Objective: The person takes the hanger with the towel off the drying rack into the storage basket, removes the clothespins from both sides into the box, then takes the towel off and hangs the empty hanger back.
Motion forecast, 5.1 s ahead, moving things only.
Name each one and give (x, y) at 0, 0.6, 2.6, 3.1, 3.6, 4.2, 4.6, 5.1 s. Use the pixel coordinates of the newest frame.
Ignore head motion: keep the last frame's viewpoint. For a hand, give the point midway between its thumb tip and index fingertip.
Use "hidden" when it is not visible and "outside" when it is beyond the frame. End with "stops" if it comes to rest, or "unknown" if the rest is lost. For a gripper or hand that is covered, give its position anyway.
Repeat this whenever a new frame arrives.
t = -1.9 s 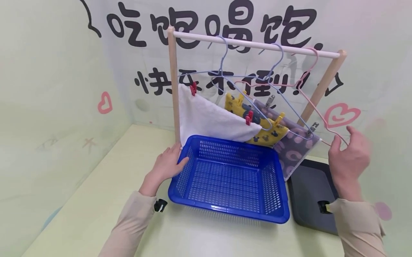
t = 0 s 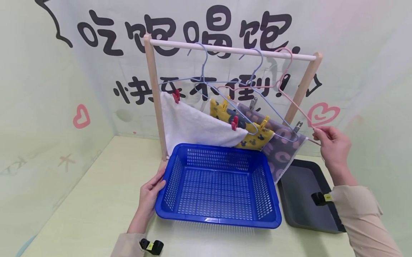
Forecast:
pink wire hanger: (278, 87) (317, 77) hidden (320, 90) (256, 109) (235, 126) (231, 129) (222, 134)
gray towel with pink letters: (282, 146) (294, 144) hidden (271, 163) (233, 169) (227, 177) (226, 187) (224, 195)
gray clothespin: (297, 128) (330, 128) hidden (333, 152) (280, 154) (268, 160) (263, 167) (259, 173)
gray clothespin: (253, 104) (281, 94) hidden (258, 121) (216, 134) (206, 148) (204, 159) (201, 166)
left hand: (159, 174) (159, 174) (159, 173) (159, 173) (159, 172) (140, 142) (150, 150) (151, 160)
right hand: (307, 128) (345, 130) unknown

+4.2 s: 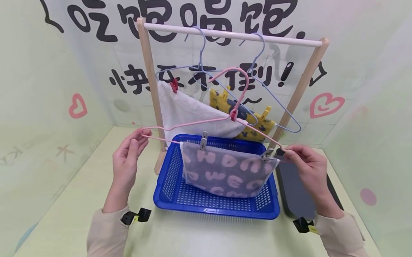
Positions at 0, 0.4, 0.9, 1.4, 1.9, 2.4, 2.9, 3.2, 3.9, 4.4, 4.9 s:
pink wire hanger: (234, 118) (230, 121) (221, 126) stops
gray towel with pink letters: (225, 170) (224, 180) (222, 188) stops
gray clothespin: (268, 153) (263, 160) (259, 166) (257, 165) (258, 166) (261, 165) (296, 151) (299, 157) (292, 179) (291, 184) (291, 184)
gray clothespin: (204, 141) (202, 151) (199, 159) stops
left hand: (135, 134) (146, 143) (147, 152) stops
right hand: (280, 151) (274, 156) (266, 158) (254, 157) (253, 162) (260, 158) (294, 147) (296, 152) (284, 174) stops

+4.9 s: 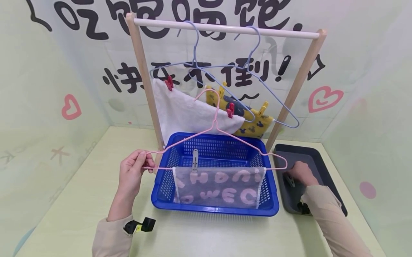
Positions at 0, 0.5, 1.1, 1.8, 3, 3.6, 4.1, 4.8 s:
gray clothespin: (196, 159) (195, 159) (195, 159) (195, 160) (221, 155) (281, 152) (295, 159) (300, 181)
right hand: (283, 172) (288, 147) (245, 141) (192, 154) (219, 152) (279, 146) (291, 154) (294, 177)

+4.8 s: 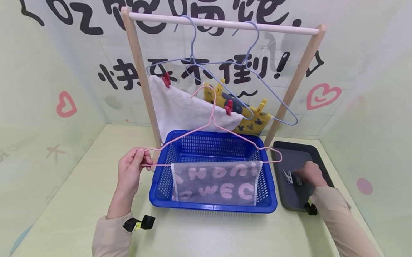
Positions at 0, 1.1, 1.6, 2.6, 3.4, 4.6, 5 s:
pink wire hanger: (212, 121) (208, 115) (207, 111) (195, 101) (196, 106) (190, 101) (190, 101)
gray towel with pink letters: (216, 183) (214, 178) (213, 176) (212, 171) (209, 172) (216, 166) (217, 164)
left hand: (141, 151) (138, 148) (135, 146) (125, 140) (123, 143) (119, 141) (120, 141)
right hand: (292, 174) (268, 161) (247, 165) (252, 152) (246, 164) (248, 167) (248, 179)

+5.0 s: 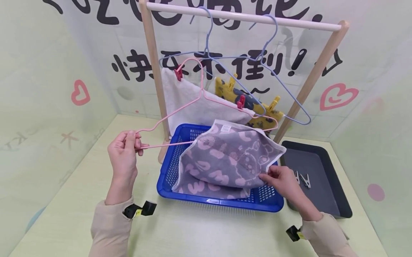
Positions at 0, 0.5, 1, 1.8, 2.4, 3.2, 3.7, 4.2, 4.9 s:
pink wire hanger: (202, 96) (202, 96) (203, 98) (215, 115) (240, 133) (338, 136) hidden hidden (325, 64)
gray towel with pink letters: (225, 161) (224, 164) (218, 181) stops
left hand: (132, 132) (133, 132) (133, 134) (141, 143) (160, 148) (159, 150) (161, 152) stops
right hand: (257, 177) (252, 185) (252, 174) (273, 154) (284, 175) (384, 201) unknown

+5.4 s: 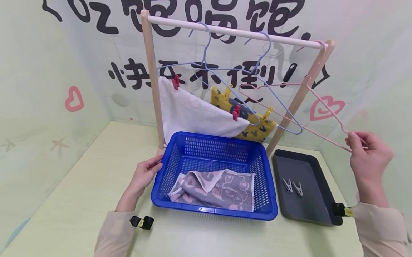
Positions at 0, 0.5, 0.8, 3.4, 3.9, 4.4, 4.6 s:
blue wire hanger: (256, 72) (256, 72) (256, 72) hidden hidden (334, 50) (292, 62)
yellow patterned towel: (254, 124) (254, 124) (254, 124) hidden hidden (277, 137) (253, 141)
right hand: (342, 133) (340, 128) (325, 118) unknown

